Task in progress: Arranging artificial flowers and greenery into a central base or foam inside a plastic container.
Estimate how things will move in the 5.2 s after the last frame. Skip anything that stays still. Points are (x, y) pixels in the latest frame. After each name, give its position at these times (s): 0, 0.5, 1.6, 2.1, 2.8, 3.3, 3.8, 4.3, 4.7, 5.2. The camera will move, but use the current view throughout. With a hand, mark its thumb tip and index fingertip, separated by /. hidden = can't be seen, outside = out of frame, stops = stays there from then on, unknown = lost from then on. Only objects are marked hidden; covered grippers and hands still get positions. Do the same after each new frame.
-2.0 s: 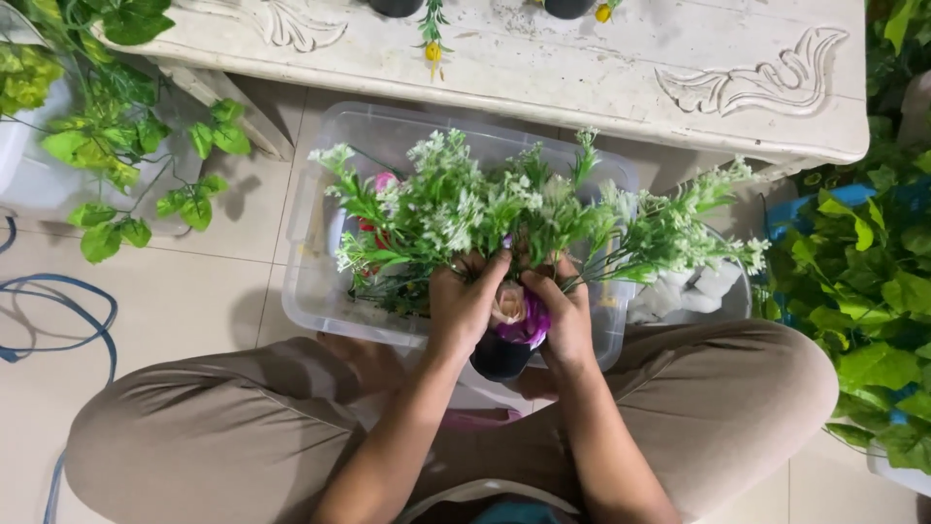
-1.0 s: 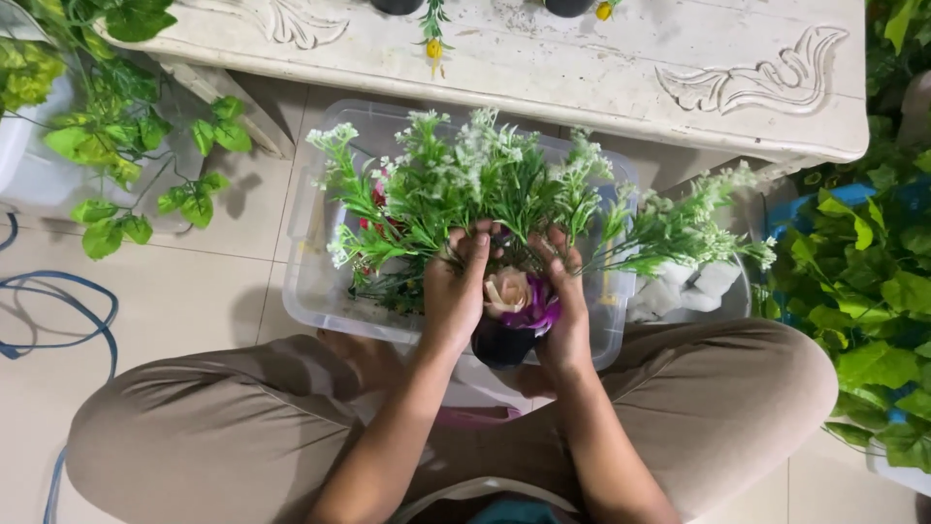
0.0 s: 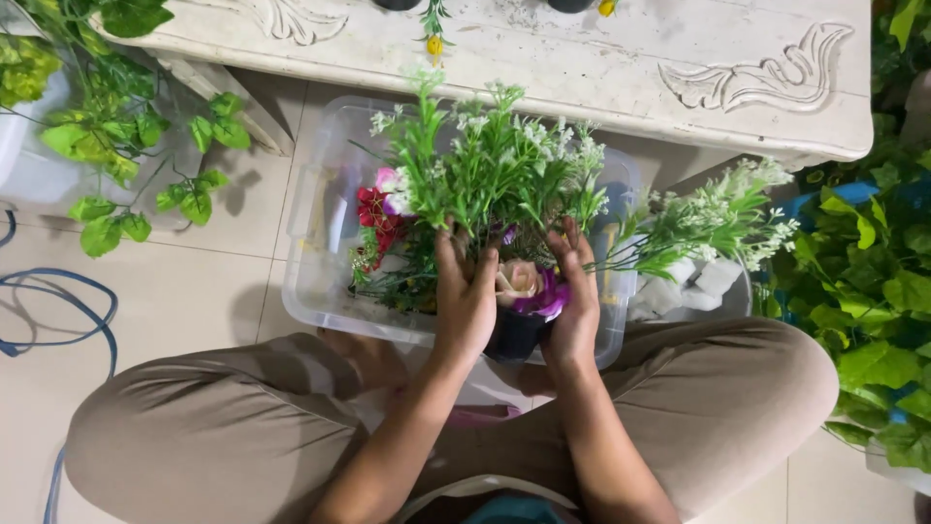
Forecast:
left hand: (491, 244)/(447, 210) (521, 263)/(528, 245) (501, 274)/(519, 251) (502, 282)/(518, 242) (509, 287)/(526, 248) (510, 279)/(527, 246) (507, 281)/(527, 249) (507, 277)/(531, 254) (503, 278)/(519, 252) (499, 277)/(517, 250)
right hand: (572, 256)/(572, 222) (582, 250)/(574, 216) (580, 256)/(580, 250) (573, 253)/(567, 238) (564, 253)/(569, 244) (569, 253)/(576, 228) (571, 257)/(578, 238) (591, 248)/(580, 250) (601, 247)/(607, 235) (567, 249)/(584, 229)

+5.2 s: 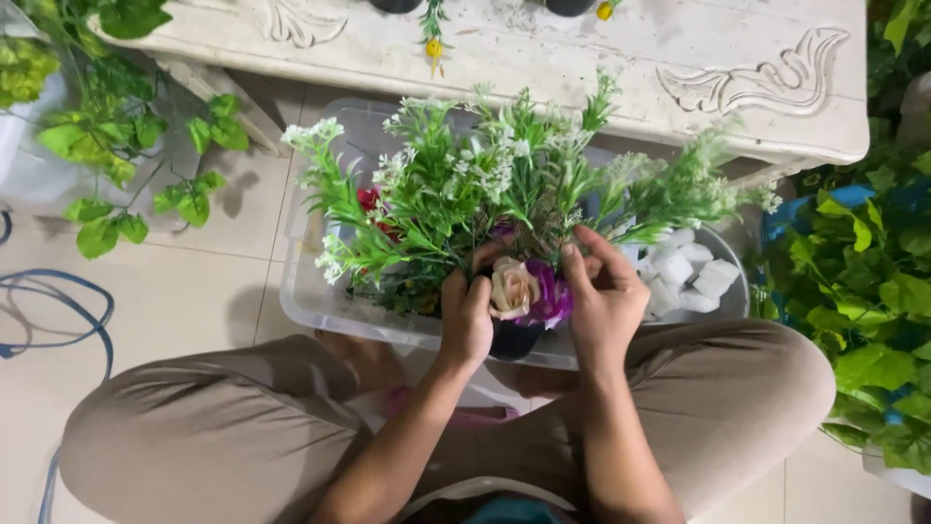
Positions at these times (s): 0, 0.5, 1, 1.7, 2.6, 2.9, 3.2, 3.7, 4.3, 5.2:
black pot with artificial roses and white-flowered greenery: (516, 263) (517, 262) (519, 263) (517, 260) (516, 260) (519, 257) (517, 253) (517, 250) (511, 248) (523, 240)
left hand: (498, 279)/(515, 252) (498, 282)/(516, 247) (499, 285)/(515, 249) (497, 280)/(515, 246) (496, 279)/(512, 248) (508, 265)/(516, 254) (500, 262)/(508, 251) (498, 255)/(506, 235) (484, 253)/(493, 232) (487, 254)/(502, 245)
right hand: (565, 252)/(583, 232) (562, 246)/(564, 231) (550, 237)/(558, 221) (580, 246)/(636, 233) (577, 234)/(600, 240) (588, 232)/(600, 237) (591, 244)/(566, 230) (536, 277)/(549, 261) (550, 292)/(566, 238) (549, 272)/(544, 246)

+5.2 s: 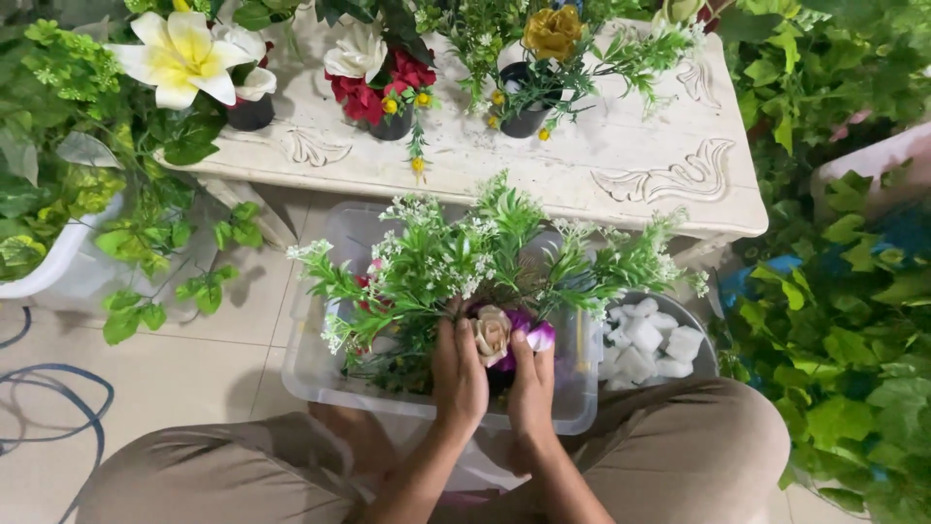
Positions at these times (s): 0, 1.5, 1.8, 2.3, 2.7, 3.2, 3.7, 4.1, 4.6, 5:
black pot with artificial roses and white-flowered greenery: (496, 313) (629, 308) (630, 296) (571, 300) (536, 317) (526, 327) (523, 330) (523, 330) (521, 318) (540, 310)
left hand: (464, 326)/(478, 319) (609, 341)/(592, 300) (614, 317)/(598, 284) (556, 316)/(545, 284) (501, 320)/(515, 316) (499, 316)/(497, 326) (493, 323)/(490, 333) (500, 318)/(498, 328) (493, 307)/(501, 306) (521, 332)/(484, 312)
right hand: (520, 340)/(515, 318) (660, 360)/(661, 319) (641, 346)/(668, 315) (619, 350)/(620, 309) (583, 329)/(573, 336) (560, 332)/(563, 341) (576, 323)/(570, 350) (573, 327)/(565, 336) (558, 335)/(549, 312) (580, 322)/(573, 307)

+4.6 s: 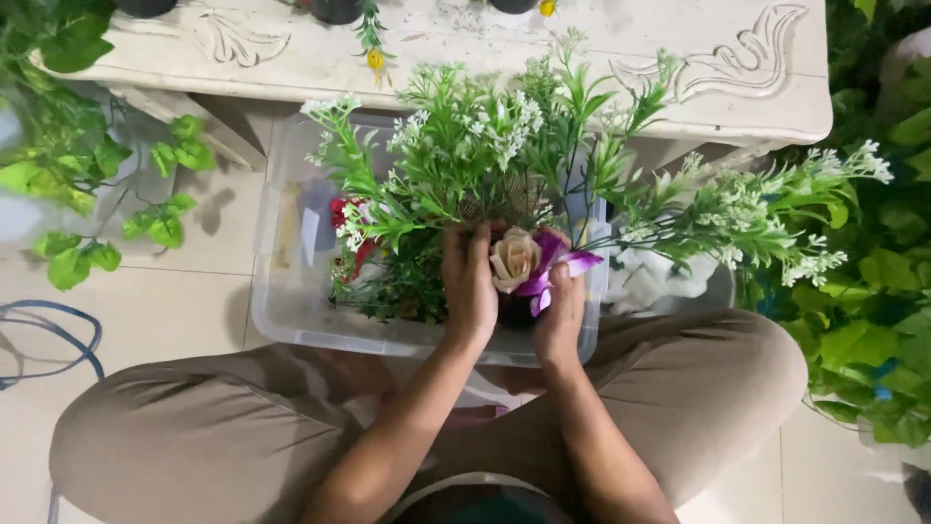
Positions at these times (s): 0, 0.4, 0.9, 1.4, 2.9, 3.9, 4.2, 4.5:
black pot with artificial roses and white-flowered greenery: (519, 239) (540, 229) (535, 242) stops
left hand: (488, 227)/(497, 226) (517, 253)/(475, 232) (563, 257)/(568, 235) (552, 247)/(541, 214) (575, 241)/(579, 222) (568, 241)/(555, 221) (567, 238)/(551, 231) (566, 231)/(560, 235)
right hand: (560, 256)/(551, 231) (585, 241)/(580, 226) (578, 270)/(551, 248) (571, 274)/(530, 279) (570, 277)/(538, 276) (572, 281)/(542, 272) stops

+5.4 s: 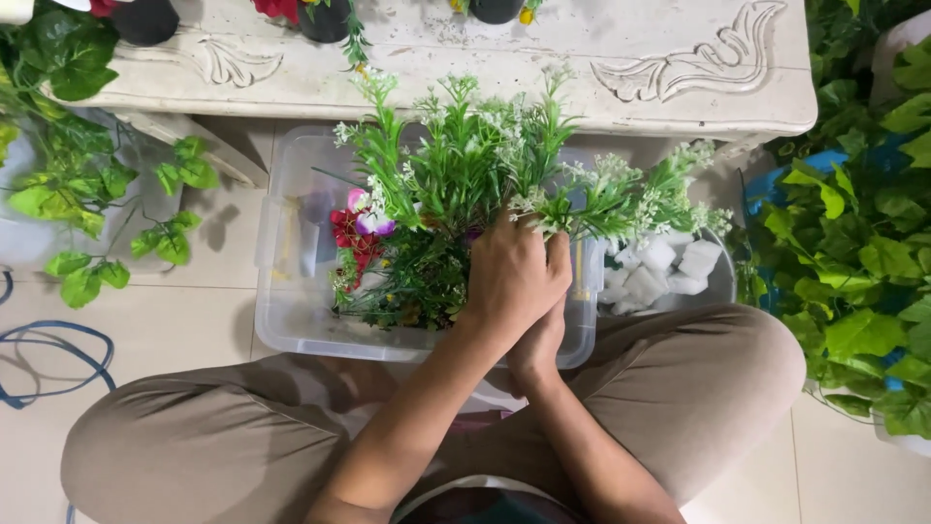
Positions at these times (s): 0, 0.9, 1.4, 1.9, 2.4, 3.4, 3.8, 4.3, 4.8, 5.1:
black pot with artificial roses and white-flowered greenery: (524, 243) (526, 241) (528, 241) (530, 242) (526, 245) (529, 245) (509, 257) (496, 262) stops
left hand: (561, 232)/(550, 233) (564, 238)/(565, 205) (570, 233)/(567, 206) (567, 230)/(550, 209) (564, 230)/(555, 233) (529, 267)/(531, 254) (492, 256)/(493, 239) (473, 272)/(490, 238) (482, 275)/(498, 255) (482, 274)/(496, 252)
right hand: (567, 282)/(537, 268) (566, 288)/(537, 274) (566, 285)/(534, 268) (572, 281)/(536, 267) (572, 274)/(536, 268) (585, 273)/(554, 267) (567, 275)/(536, 276) (558, 263)/(553, 275) (563, 262)/(563, 280) (566, 262)/(560, 255)

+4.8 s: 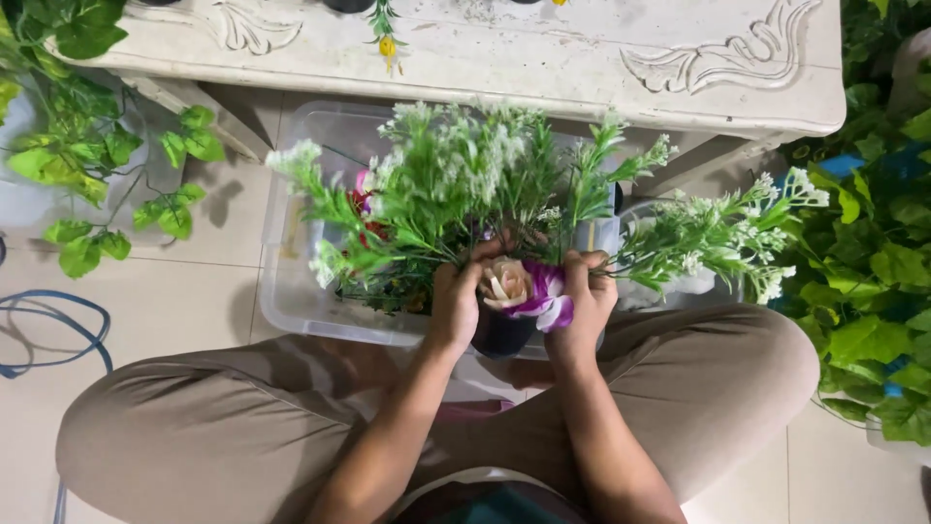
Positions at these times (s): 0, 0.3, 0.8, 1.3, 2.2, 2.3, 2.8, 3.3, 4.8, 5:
black pot with artificial roses and white-flowered greenery: (508, 261) (509, 255) (512, 255) (481, 248) (501, 263) (506, 256) (495, 192) (482, 200) (473, 204) (473, 205)
left hand: (491, 263)/(508, 243) (492, 262)/(506, 240) (505, 251)/(475, 231) (461, 255)/(457, 233) (503, 262)/(478, 237) (498, 257)/(492, 233) (481, 195)/(480, 175) (460, 205)/(461, 184) (456, 209)/(456, 189) (455, 211)/(456, 191)
right hand: (575, 254)/(573, 272) (578, 254)/(572, 247) (553, 262)/(550, 240) (548, 262)/(533, 238) (569, 261)/(526, 238) (574, 256)/(531, 234) (557, 217)/(530, 194) (536, 236)/(560, 217) (500, 258)/(519, 246) (519, 230)/(522, 232)

